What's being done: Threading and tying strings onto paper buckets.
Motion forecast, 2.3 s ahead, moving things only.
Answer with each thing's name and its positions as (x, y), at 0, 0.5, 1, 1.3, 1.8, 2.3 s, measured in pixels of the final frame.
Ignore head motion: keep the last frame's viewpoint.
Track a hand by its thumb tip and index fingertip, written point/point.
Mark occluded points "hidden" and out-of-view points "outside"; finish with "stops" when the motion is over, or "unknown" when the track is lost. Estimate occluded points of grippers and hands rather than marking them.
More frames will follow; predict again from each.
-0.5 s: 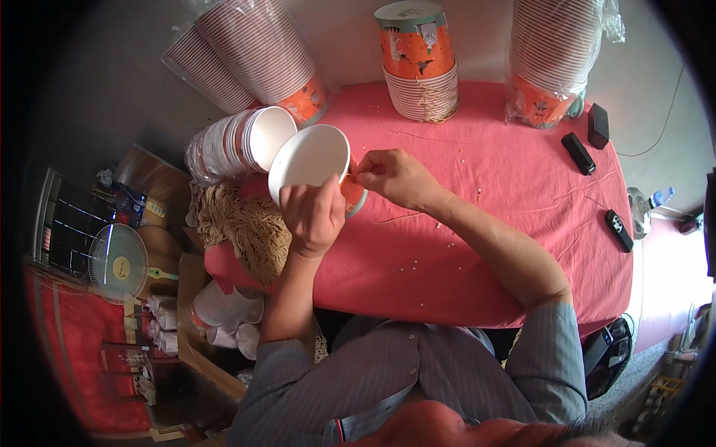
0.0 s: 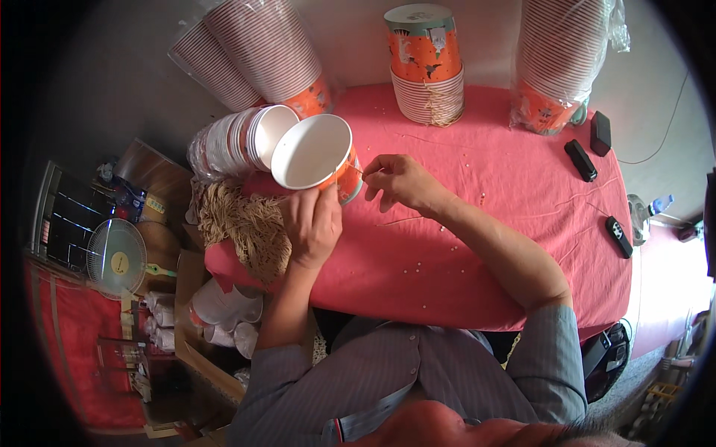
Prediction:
orange paper bucket with white interior: (318, 160) (318, 128) stops
left hand: (333, 194)/(333, 184) (351, 203)/(350, 196) (353, 187)/(360, 186) (354, 185)/(359, 184) (349, 152)/(353, 153) (344, 154)/(351, 155)
right hand: (372, 179)/(366, 181) (370, 183)/(364, 185) (355, 206)/(358, 203) (358, 208)/(361, 204) (364, 198)/(363, 194) (359, 207)/(362, 204)

